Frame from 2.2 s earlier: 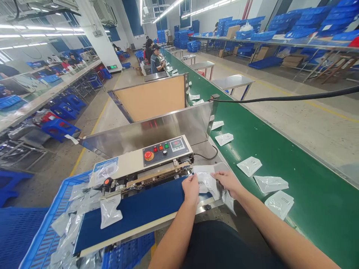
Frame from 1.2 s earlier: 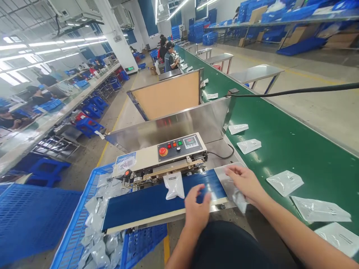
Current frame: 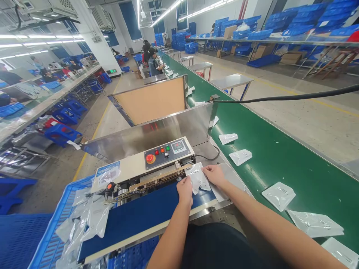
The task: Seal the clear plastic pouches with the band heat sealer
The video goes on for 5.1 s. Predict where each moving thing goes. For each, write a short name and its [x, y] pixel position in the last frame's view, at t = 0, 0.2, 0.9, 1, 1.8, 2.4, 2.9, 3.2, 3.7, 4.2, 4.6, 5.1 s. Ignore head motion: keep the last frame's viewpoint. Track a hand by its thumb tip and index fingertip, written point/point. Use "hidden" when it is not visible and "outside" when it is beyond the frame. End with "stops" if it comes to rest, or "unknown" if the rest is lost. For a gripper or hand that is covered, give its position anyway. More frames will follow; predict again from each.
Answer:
clear plastic pouch: [197, 178] [185, 183] [155, 192] [155, 192] hidden hidden hidden hidden hidden hidden hidden hidden
clear plastic pouch: [342, 253] [342, 253] outside outside [339, 249] [247, 216] [227, 188] [212, 191] [226, 199] [243, 197] [222, 186] [220, 195]
clear plastic pouch: [314, 223] [314, 223] [314, 223] [314, 223] [309, 233] [237, 206] [217, 188] [204, 191] [208, 191] [212, 182] [195, 180] [158, 201]
clear plastic pouch: [279, 196] [279, 196] [279, 196] [279, 196] [296, 212] [218, 187] [199, 178] [186, 185] [158, 197] [158, 197] [158, 197] hidden
left hand: [192, 173]/[192, 177] [180, 178]/[181, 181] [175, 188]/[171, 187] [179, 185]/[175, 184] [188, 194]/[185, 192] [212, 185]/[217, 193] [194, 171]/[195, 180] [179, 176]/[182, 184] [206, 184]/[209, 179] [201, 176]/[199, 188] [191, 174]/[192, 186] [182, 192]/[177, 187]
right hand: [201, 168]/[203, 173] [192, 173]/[196, 179] [356, 266]/outside [358, 268]/outside [305, 210]/[305, 213] [223, 183]/[225, 189] [201, 170]/[210, 172] [194, 173]/[200, 177] [204, 171]/[203, 169] [215, 175]/[219, 181] [203, 174]/[207, 178] [205, 171]/[206, 173]

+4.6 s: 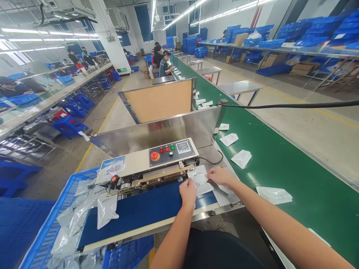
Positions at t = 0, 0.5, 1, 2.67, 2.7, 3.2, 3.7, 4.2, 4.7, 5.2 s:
clear plastic pouch: [226, 189] [225, 196] [216, 190] [162, 188] [162, 188] [162, 188] [162, 188] hidden hidden hidden
clear plastic pouch: [200, 179] [169, 192] [169, 192] hidden hidden hidden hidden hidden hidden hidden
clear plastic pouch: [319, 238] [319, 238] [319, 238] outside outside [331, 255] [295, 222] [275, 227] [242, 206] [223, 187]
clear plastic pouch: [274, 195] [274, 195] [274, 195] [274, 195] [274, 195] outside [324, 220] [267, 213] [239, 209] [212, 188]
clear plastic pouch: [242, 158] [242, 158] [242, 158] [242, 158] [242, 158] [242, 158] [310, 207] [256, 201] [224, 202] [195, 184]
left hand: [193, 175]/[194, 187] [183, 191]/[179, 186] [205, 181]/[209, 188] [181, 181]/[178, 177] [184, 180]/[181, 175] [187, 188]/[183, 184] [173, 209]/[169, 204] [220, 189]/[220, 185] [206, 184]/[207, 194] [193, 176]/[194, 183]
right hand: [205, 176]/[209, 180] [209, 173]/[209, 175] [216, 180]/[214, 187] outside outside [307, 226]/[314, 234] [277, 197]/[284, 202] [234, 195]/[231, 194] [218, 185]/[227, 193] [202, 174]/[209, 175]

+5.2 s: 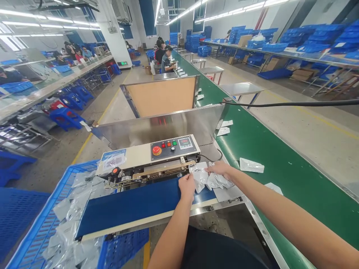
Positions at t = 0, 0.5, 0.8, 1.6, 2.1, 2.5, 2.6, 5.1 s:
clear plastic pouch: [224, 182] [230, 188] [232, 195] [230, 181] [213, 181] [228, 189] [226, 191] [141, 202]
clear plastic pouch: [214, 181] [221, 185] [211, 183] [207, 175] [185, 180] [166, 185] [166, 185] hidden
clear plastic pouch: [199, 176] [165, 186] [165, 186] [165, 186] hidden hidden hidden hidden
clear plastic pouch: [274, 189] [274, 189] [274, 189] [274, 189] [274, 189] [274, 189] [274, 189] [308, 236]
clear plastic pouch: [252, 166] [252, 166] [252, 166] [252, 166] [252, 166] [252, 166] [252, 166] [301, 210]
left hand: [193, 172]/[194, 178] [166, 186]/[164, 183] [211, 188]/[205, 178] [199, 171]/[200, 183] [178, 175]/[182, 184] [202, 189]/[202, 183] [211, 185]/[213, 185] [211, 191]/[206, 187]
right hand: [202, 170]/[208, 171] [213, 172]/[217, 178] [208, 170]/[208, 178] [210, 170]/[217, 172] [195, 172]/[201, 176] [211, 173]/[203, 174] [210, 170]/[201, 171] [297, 208]/[300, 214]

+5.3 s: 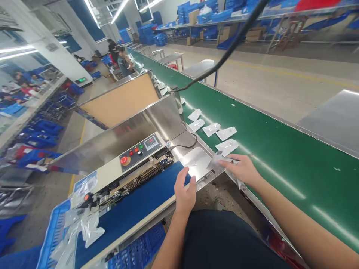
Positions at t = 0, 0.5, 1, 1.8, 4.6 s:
clear plastic pouch: [234, 178] [183, 189] [181, 169] [151, 181] hidden
clear plastic pouch: [219, 162] [179, 183] [175, 168] [142, 191] hidden
clear plastic pouch: [227, 146] [227, 146] [227, 146] [227, 146] [261, 180]
clear plastic pouch: [226, 133] [226, 133] [226, 133] [226, 133] [253, 172]
clear plastic pouch: [211, 129] [211, 129] [211, 129] [211, 129] [250, 161]
left hand: [194, 177]/[189, 169] [177, 176]/[183, 179] [174, 163]/[177, 171] [177, 185]/[174, 178] [157, 194]/[157, 192]
right hand: [218, 162]/[222, 164] [187, 174]/[192, 177] [182, 160]/[188, 159] [170, 162]/[176, 163] [251, 158]/[256, 161]

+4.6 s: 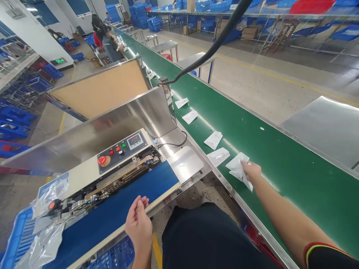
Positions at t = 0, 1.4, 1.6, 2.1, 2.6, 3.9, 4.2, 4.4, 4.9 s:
clear plastic pouch: [247, 181] [176, 181] [180, 178] [166, 181] [168, 190] [176, 195] [155, 186] [157, 183] [168, 169]
clear plastic pouch: [240, 173] [150, 190] [154, 188] [131, 195] [93, 205] [38, 237] stops
clear plastic pouch: [237, 162] [158, 172] [162, 170] [148, 179] [120, 199] [120, 199] hidden hidden hidden
right hand: [239, 159]/[243, 162] [171, 163]/[177, 164] [174, 161]/[179, 161] [161, 165]/[167, 165] [158, 165]/[163, 161] [169, 168]/[179, 173] [167, 154]/[165, 161] [165, 168]/[167, 167] [176, 159]/[180, 162]

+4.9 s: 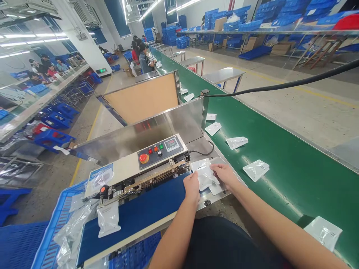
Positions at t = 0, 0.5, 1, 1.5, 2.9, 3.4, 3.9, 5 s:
clear plastic pouch: [204, 174] [182, 180] [161, 182] hidden hidden hidden hidden hidden
clear plastic pouch: [243, 220] [243, 220] [243, 220] outside [238, 202] [221, 180] hidden [226, 183]
clear plastic pouch: [323, 232] [323, 232] [323, 232] outside [223, 190] [213, 176] hidden [203, 173]
clear plastic pouch: [256, 170] [256, 170] [256, 170] [256, 170] [211, 189] [195, 173] [168, 186] [168, 186]
left hand: [199, 169]/[199, 175] [177, 174]/[179, 177] [165, 187]/[163, 185] [199, 172]/[195, 169] [203, 180]/[209, 187] [189, 167]/[192, 178] [182, 188]/[177, 181] [197, 168]/[200, 172]
right hand: [208, 166]/[211, 170] [187, 169]/[190, 173] outside outside [211, 180]/[213, 181] [199, 165]/[204, 166] unknown

